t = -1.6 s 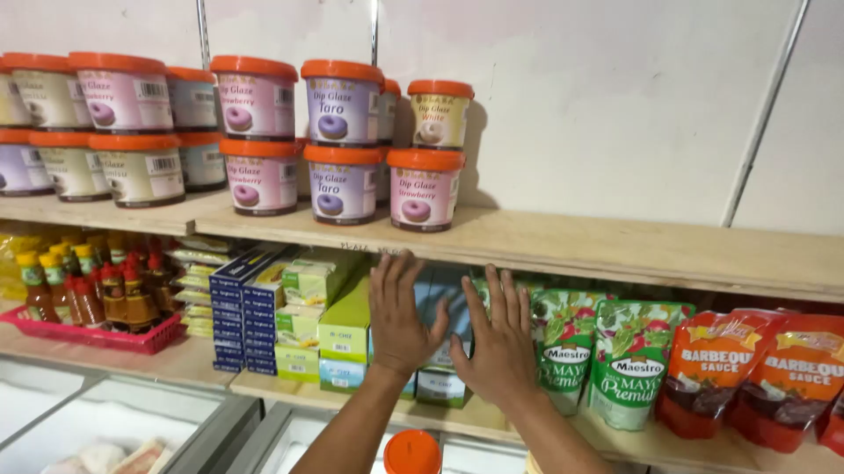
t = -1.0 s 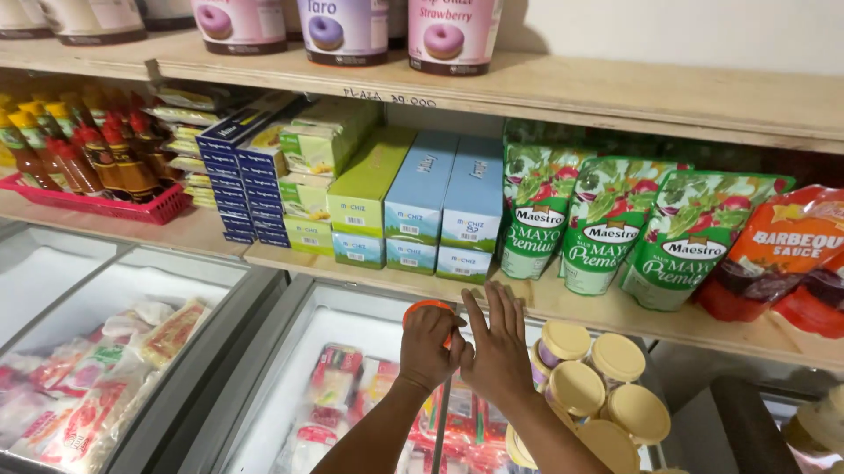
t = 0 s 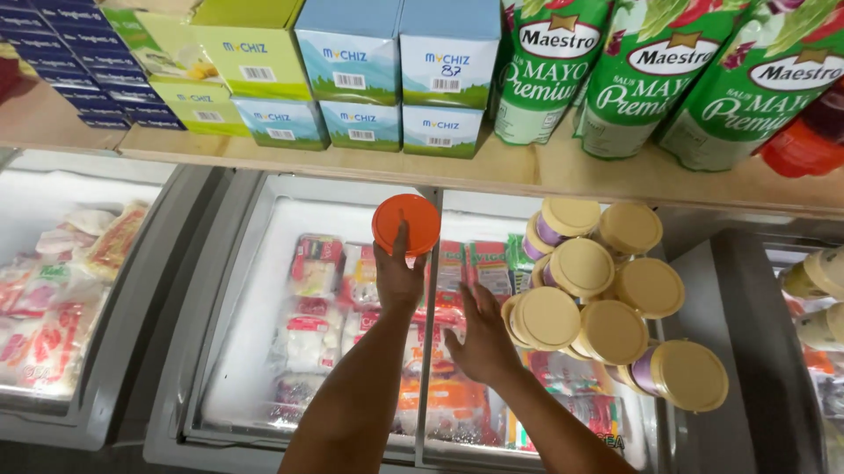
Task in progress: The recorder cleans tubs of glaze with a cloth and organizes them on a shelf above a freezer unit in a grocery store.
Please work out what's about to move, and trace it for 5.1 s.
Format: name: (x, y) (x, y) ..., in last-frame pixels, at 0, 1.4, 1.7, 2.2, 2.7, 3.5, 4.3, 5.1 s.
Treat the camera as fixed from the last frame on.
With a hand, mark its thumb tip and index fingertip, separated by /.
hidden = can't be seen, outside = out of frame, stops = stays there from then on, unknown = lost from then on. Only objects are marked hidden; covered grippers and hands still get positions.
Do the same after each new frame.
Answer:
pink strawberry glaze tub with orange lid: (406, 229) (472, 343) (477, 360) (487, 365) (466, 374) (458, 359) (479, 331) (497, 360)
left hand: (424, 253)/(402, 220) (432, 330)/(458, 356) (447, 344)/(455, 351) (447, 318)/(478, 338) (419, 338)/(442, 336) (414, 322)/(448, 318) (413, 303)/(450, 293) (520, 392)/(446, 306)
right hand: (446, 332)/(464, 283) (494, 325)/(498, 330) (498, 318)/(468, 341) (521, 338)/(500, 329) (477, 328)/(503, 339) (453, 340)/(466, 298) (506, 323)/(521, 294) (537, 314)/(544, 275)

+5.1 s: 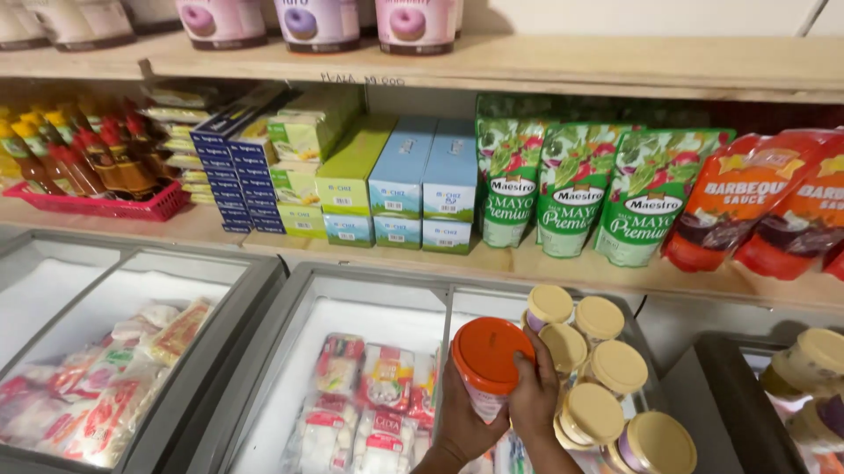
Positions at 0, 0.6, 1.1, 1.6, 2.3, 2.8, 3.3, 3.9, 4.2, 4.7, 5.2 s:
pink strawberry glaze tub with orange lid: (491, 367) (524, 304) (556, 165) outside outside outside outside outside outside outside outside
left hand: (510, 404)/(460, 342) (561, 351)/(474, 265) (598, 232)/(470, 130) outside outside outside outside outside outside outside (541, 159)/(538, 124)
right hand: (520, 355)/(524, 330) (568, 282)/(571, 253) (720, 113)/(646, 80) (583, 73)/(600, 18) (471, 70)/outside (448, 81)/(492, 11) (445, 86)/(495, 9) (448, 90)/(494, 16) (444, 95)/(491, 17) (461, 111)/(478, 28) (540, 223)/(543, 160)

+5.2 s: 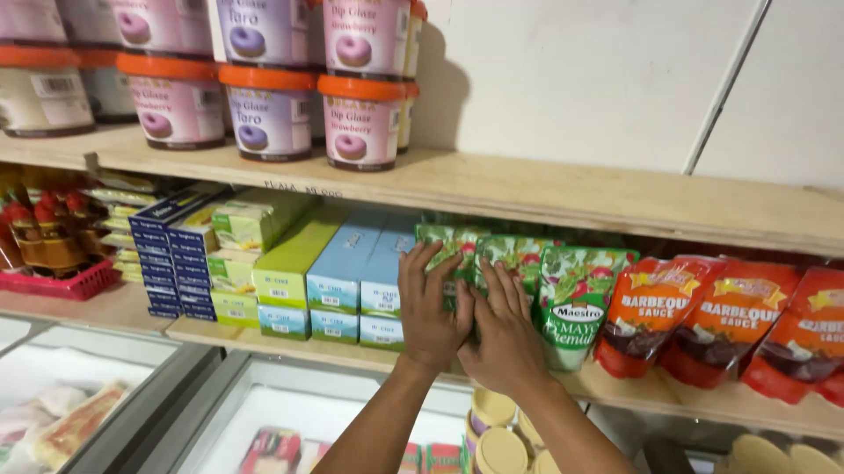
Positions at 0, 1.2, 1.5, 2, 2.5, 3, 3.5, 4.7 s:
left hand: (461, 283)/(457, 257) outside/(450, 460) outside outside outside outside (399, 469)/outside (410, 458)/(425, 463)
right hand: (464, 335)/(465, 281) outside/(470, 454) outside outside outside outside (448, 471)/(446, 457) (454, 462)/(449, 469)

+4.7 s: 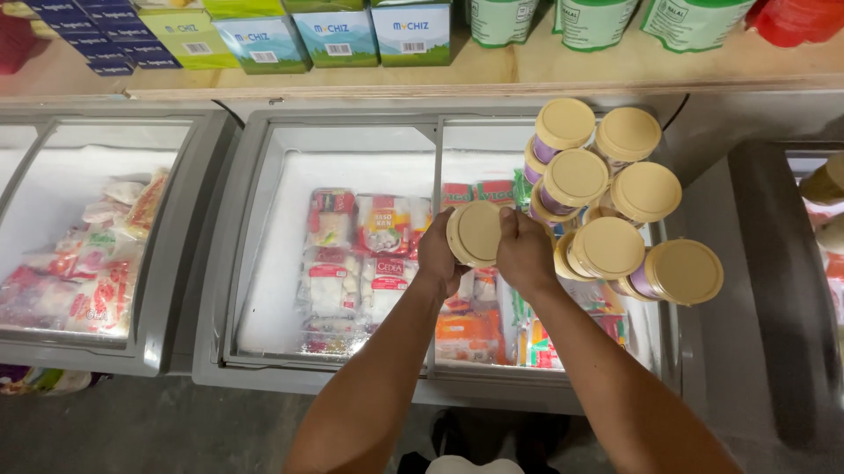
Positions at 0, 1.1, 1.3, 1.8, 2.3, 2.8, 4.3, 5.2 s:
small cream Collins tub: (477, 236) (466, 234) (472, 233) (499, 235) (504, 220) (560, 43) hidden outside
left hand: (450, 210)/(469, 212) (448, 214)/(477, 219) (456, 214)/(484, 221) (469, 206)/(494, 223) (469, 222)/(491, 263) (480, 86)/(469, 82) outside outside
right hand: (503, 208)/(497, 215) (477, 265)/(475, 194) (489, 259)/(480, 217) (493, 222)/(512, 214) (473, 219)/(529, 195) (484, 80)/(575, 15) unknown

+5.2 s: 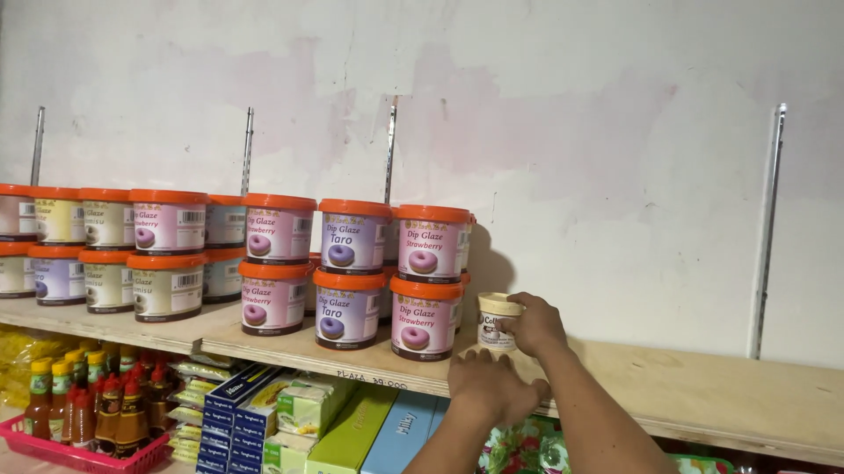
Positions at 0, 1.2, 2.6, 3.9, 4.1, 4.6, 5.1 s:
left hand: (546, 385)/(499, 360) (530, 380)/(498, 379) (527, 376)/(497, 367) (530, 441)/(526, 398) outside outside outside
right hand: (500, 327)/(511, 302) (495, 316)/(502, 297) (505, 310)/(508, 294) (544, 460)/(555, 408) outside outside outside

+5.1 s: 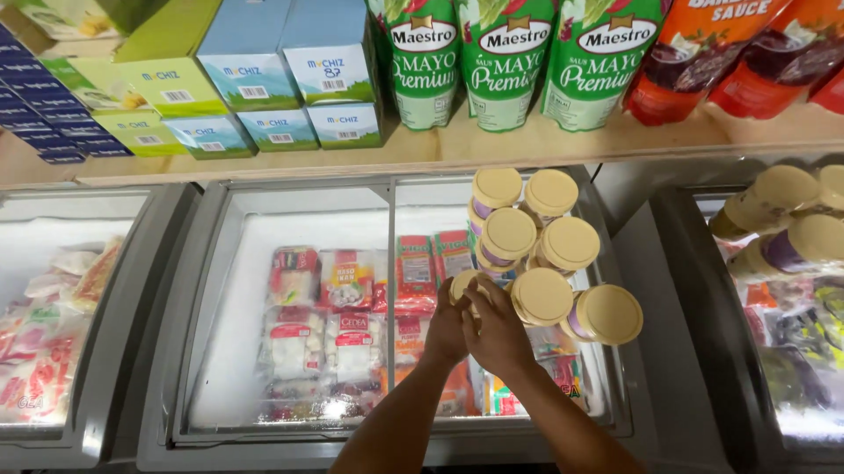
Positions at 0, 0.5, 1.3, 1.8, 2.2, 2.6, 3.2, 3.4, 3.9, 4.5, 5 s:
small cream Collins tub: (466, 291) (459, 336) (440, 336) (443, 330) (444, 315) (446, 308) (420, 256) (382, 165) hidden hidden hidden
left hand: (482, 318)/(472, 279) (455, 315)/(459, 309) (429, 308)/(451, 306) (431, 303)/(452, 311) (419, 289)/(445, 302) (425, 291)/(445, 292) (470, 249)/(419, 198) (477, 183)/(401, 116) outside unknown
right hand: (465, 314)/(468, 287) (471, 297)/(472, 330) (425, 345)/(449, 294) (437, 342)/(444, 294) (465, 286)/(457, 280) (441, 303)/(449, 278) (430, 254)/(470, 168) (420, 189)/(478, 80) outside outside outside

